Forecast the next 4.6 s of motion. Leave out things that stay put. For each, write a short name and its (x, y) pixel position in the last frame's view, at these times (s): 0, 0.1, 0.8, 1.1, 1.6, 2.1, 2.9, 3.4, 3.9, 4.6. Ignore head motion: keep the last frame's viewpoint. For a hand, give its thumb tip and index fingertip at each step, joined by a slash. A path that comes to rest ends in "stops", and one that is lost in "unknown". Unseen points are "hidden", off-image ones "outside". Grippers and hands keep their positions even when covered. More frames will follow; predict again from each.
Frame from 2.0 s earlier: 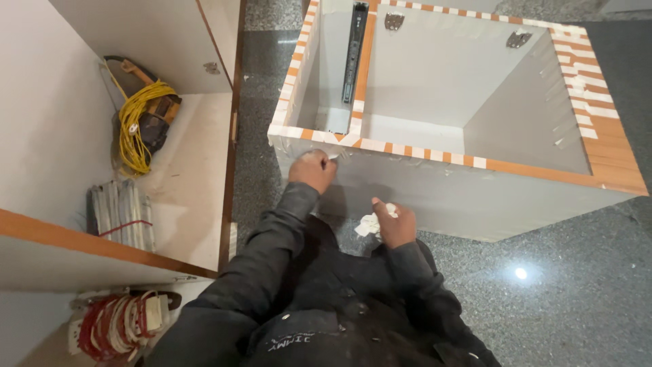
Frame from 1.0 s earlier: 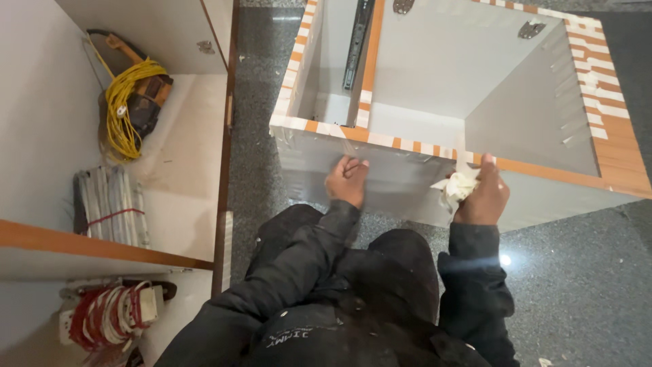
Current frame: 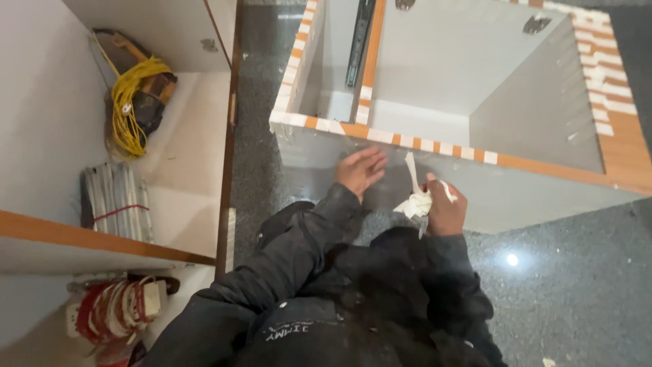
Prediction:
crumpled wad of white masking tape: (417, 205) (418, 206) (418, 222) (421, 226) (413, 227) (364, 169) (379, 111) (376, 115) (372, 119) (354, 129)
left hand: (364, 160)/(368, 153) (357, 160)/(360, 156) (347, 164)/(348, 156) (360, 165)/(359, 154) (347, 154)/(350, 154) (342, 132)/(341, 141) (276, 123)/(284, 131) (240, 92)/(240, 86) (265, 103)/(266, 98) (301, 141)/(292, 135)
right hand: (434, 177)/(425, 187) (433, 181)/(424, 189) (433, 196)/(424, 205) (436, 200)/(427, 210) (427, 202)/(419, 211) (365, 152)/(371, 136) (385, 79)/(390, 96) (379, 88)/(384, 97) (374, 91)/(380, 99) (367, 90)/(359, 107)

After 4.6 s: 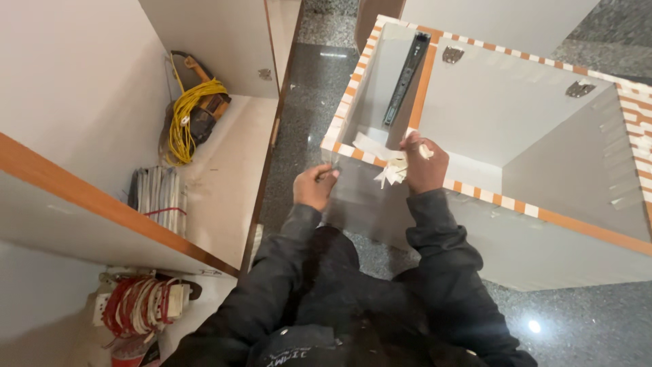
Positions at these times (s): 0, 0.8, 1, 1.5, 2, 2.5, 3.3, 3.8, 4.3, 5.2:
crumpled wad of white masking tape: (394, 168) (361, 148) (367, 137) (375, 133) (359, 131) (359, 122) (398, 289) (393, 294) (397, 294) (408, 154)
left hand: (340, 172)/(332, 165) (333, 163)/(329, 162) (334, 166)/(319, 158) (327, 162)/(320, 168) (319, 156)/(312, 161) (300, 106)/(305, 107) (337, 168)/(329, 140) (342, 184)/(348, 163) (348, 176)/(346, 172) (357, 173)/(355, 166)
right hand: (412, 134)/(402, 148) (350, 150)/(354, 147) (358, 133)/(366, 133) (388, 119)/(390, 109) (363, 118)/(375, 130) (363, 113)/(367, 110) (394, 291)/(395, 287) (403, 283)/(391, 281) (406, 283)/(395, 281) (415, 130)/(426, 129)

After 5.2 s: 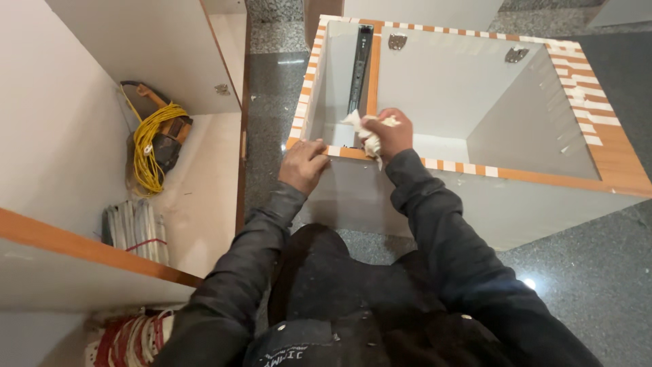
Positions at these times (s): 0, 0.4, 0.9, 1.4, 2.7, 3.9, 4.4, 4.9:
crumpled wad of white masking tape: (371, 140) (382, 142) (383, 145) (385, 148) (336, 219) (352, 215) (320, 234) (350, 214)
left hand: (326, 166)/(322, 160) (325, 156)/(325, 156) (329, 112)/(327, 111) (381, 141)/(366, 119) (348, 177)/(344, 187) (353, 170)/(356, 180) (329, 186)/(330, 191) (361, 170)/(355, 172)
right hand: (372, 116)/(383, 113) (366, 149)/(384, 134) (361, 145)/(383, 153) (390, 141)/(390, 142) (358, 183)/(350, 189) (378, 175)/(377, 162) (365, 182)/(368, 173) (371, 179)/(378, 172)

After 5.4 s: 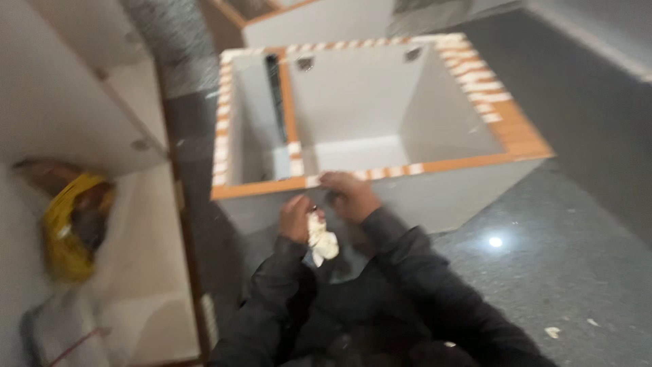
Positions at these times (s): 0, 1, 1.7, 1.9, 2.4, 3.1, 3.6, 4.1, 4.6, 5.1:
crumpled wad of white masking tape: (322, 241) (317, 234) (296, 245) (300, 258) (314, 271) (320, 239) (332, 233) (332, 237) (325, 223) (301, 174)
left hand: (318, 207)/(314, 209) (307, 194)/(313, 200) (283, 202)/(284, 204) (289, 205)/(294, 207) (311, 223)/(306, 225) (318, 192)/(323, 199) (325, 192)/(328, 196) (326, 195)/(330, 203) (329, 181)/(326, 187) (304, 157)/(285, 136)
right hand: (335, 197)/(320, 182) (327, 195)/(317, 181) (317, 170)/(319, 171) (312, 229)/(325, 213) (338, 192)/(345, 181) (341, 189)/(344, 182) (352, 190)/(348, 178) (350, 190)/(347, 182) (337, 193)/(341, 183) (340, 197)/(342, 189)

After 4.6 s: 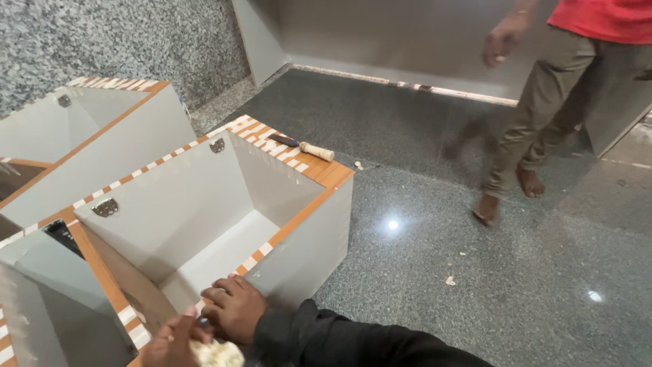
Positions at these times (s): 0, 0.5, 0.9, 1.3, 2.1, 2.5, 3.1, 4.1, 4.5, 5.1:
crumpled wad of white masking tape: (217, 355) (160, 326) (165, 354) (195, 284) (225, 324) (244, 350) (275, 305) (265, 366) outside (261, 319)
left hand: (194, 311)/(196, 319) (151, 307)/(115, 301) (167, 313)/(152, 301) (203, 284)/(197, 278) (206, 282)/(196, 281) (231, 315)/(233, 326) (248, 283)/(251, 280) (241, 328)/(247, 313) (231, 335)/(238, 336) (234, 295)/(235, 296)
right hand: (207, 320)/(205, 307) (215, 319)/(212, 309) (199, 289)/(205, 282) (200, 270)/(207, 266) (241, 297)/(233, 274) (246, 288)/(236, 269) (265, 274)/(245, 270) (248, 329)/(242, 307) (229, 304)/(222, 286) (249, 285)/(233, 282)

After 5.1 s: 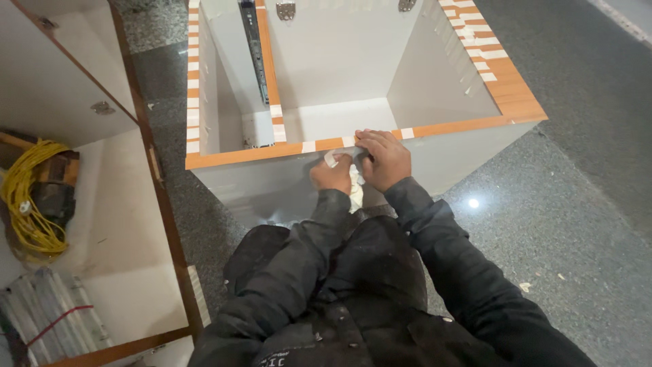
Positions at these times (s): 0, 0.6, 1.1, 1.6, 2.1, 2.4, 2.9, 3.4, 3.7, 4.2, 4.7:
crumpled wad of white masking tape: (354, 189) (357, 187) (347, 194) (318, 219) (275, 219) (307, 197) (328, 189) (288, 211) (294, 230) (300, 200) (320, 191)
left hand: (346, 155)/(346, 157) (350, 154)/(347, 155) (346, 159)/(348, 163) (314, 179)/(320, 173) (257, 181)/(261, 191) (303, 164)/(297, 161) (315, 157)/(313, 153) (280, 164)/(283, 176) (283, 189)/(281, 187) (298, 163)/(299, 166) (306, 155)/(308, 160)
right hand: (369, 155)/(360, 142) (360, 152)/(360, 143) (359, 144)/(353, 137) (337, 155)/(338, 133) (301, 159)/(304, 142) (319, 152)/(312, 147) (329, 157)/(316, 144) (305, 141)/(307, 134) (301, 159)/(302, 149) (309, 154)/(306, 149) (323, 155)/(314, 148)

